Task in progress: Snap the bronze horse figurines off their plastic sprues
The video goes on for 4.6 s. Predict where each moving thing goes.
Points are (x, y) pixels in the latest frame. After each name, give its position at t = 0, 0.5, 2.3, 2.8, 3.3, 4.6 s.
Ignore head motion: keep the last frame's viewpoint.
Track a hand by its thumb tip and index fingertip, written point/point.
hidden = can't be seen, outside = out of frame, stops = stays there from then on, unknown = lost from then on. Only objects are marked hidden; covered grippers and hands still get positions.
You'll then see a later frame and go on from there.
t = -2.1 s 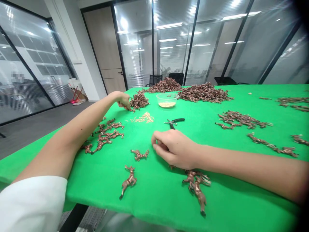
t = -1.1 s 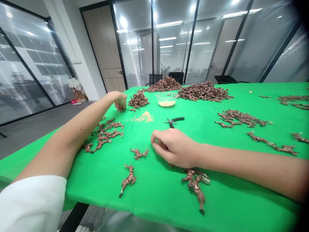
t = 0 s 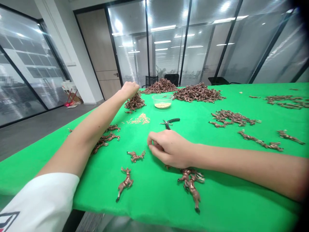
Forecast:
right hand: (153, 149)/(153, 150) (152, 148)/(153, 149) (153, 148)/(153, 149) (153, 148)/(153, 149) (153, 148)/(153, 149) (156, 134)/(155, 138)

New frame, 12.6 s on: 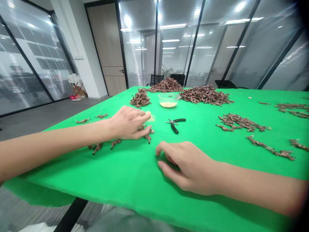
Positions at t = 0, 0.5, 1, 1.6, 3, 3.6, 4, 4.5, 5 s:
bronze horse figurine: (148, 137) (148, 137) (148, 137) (148, 137) (155, 150) (160, 156) (161, 156) (160, 154) (160, 153)
bronze horse figurine: hidden hidden hidden hidden (145, 146) (145, 146) (145, 146) (145, 151) (143, 154)
left hand: (149, 127)/(144, 122) (142, 121)/(146, 117) (141, 122)/(144, 120) (141, 125)/(146, 121) (147, 139)/(152, 135) (148, 139)/(153, 133) (148, 140)/(156, 133) (149, 145)/(159, 136) (149, 147)/(160, 136)
right hand: (162, 165)/(161, 162) (163, 166)/(161, 163) (162, 166)/(161, 164) (162, 166)/(161, 164) (163, 162)/(156, 154) (161, 165)/(162, 161) (162, 164)/(163, 162) (163, 163)/(158, 157) (163, 164)/(157, 156)

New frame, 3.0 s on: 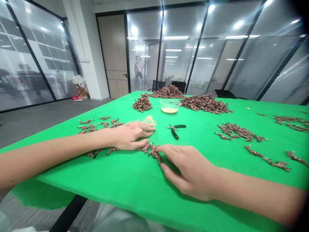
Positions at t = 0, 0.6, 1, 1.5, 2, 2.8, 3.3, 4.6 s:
bronze horse figurine: (155, 154) (160, 160) (161, 160) stops
left hand: (148, 143)/(153, 139) (149, 143)/(154, 137) (149, 144)/(157, 137) (150, 148)/(160, 140) (150, 150)/(161, 141) (150, 152)/(161, 140) (150, 151)/(159, 139) (149, 146)/(155, 136)
right hand: (163, 166)/(157, 158) (162, 169)/(162, 164) (162, 168)/(163, 166) (163, 167)/(158, 160) (163, 167)/(157, 160) (162, 167)/(158, 163) (165, 166)/(166, 167) (166, 166)/(167, 167)

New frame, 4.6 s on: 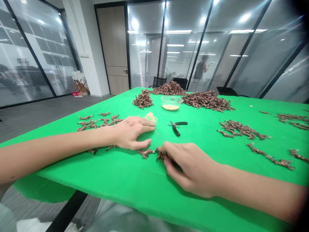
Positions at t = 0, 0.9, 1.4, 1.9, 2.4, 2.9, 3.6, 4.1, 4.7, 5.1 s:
bronze horse figurine: (162, 155) (162, 155) (162, 155) (162, 155) (160, 152) (160, 149) stops
left hand: (150, 143)/(156, 133) (151, 131)/(150, 132) (153, 128)/(151, 130) (154, 128)/(150, 130) (154, 126)/(150, 129) (154, 127)/(151, 127) (147, 128)/(144, 128) (148, 126)/(146, 125) (156, 134)/(152, 133) (159, 139)/(156, 141)
right hand: (167, 163)/(168, 164) (166, 163)/(160, 161) (166, 163)/(161, 160) (166, 163)/(161, 161) (167, 158)/(160, 151) (166, 147)/(165, 142) (167, 148)/(166, 144) (169, 144)/(166, 134) (168, 141)/(164, 137) (166, 148)/(164, 151)

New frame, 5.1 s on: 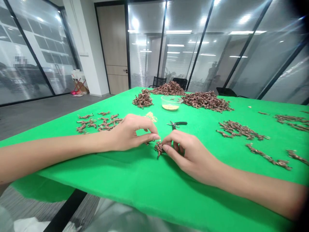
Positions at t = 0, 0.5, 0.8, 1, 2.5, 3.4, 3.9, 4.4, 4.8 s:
bronze horse figurine: (159, 148) (160, 149) (160, 148) (161, 148) (165, 150) (162, 146) (163, 142) stops
left hand: (159, 139)/(155, 140) (160, 152)/(153, 150) (161, 156)/(153, 157) (159, 158)/(153, 158) (161, 162)/(168, 142) (161, 153)/(164, 141) (162, 149)/(168, 136) stops
right hand: (166, 148)/(163, 150) (165, 149)/(163, 151) (165, 153)/(162, 156) (164, 154)/(162, 157) (171, 135)/(172, 142) (166, 144)/(170, 152) (165, 142)/(168, 149) (164, 142)/(167, 147) (163, 145)/(165, 148)

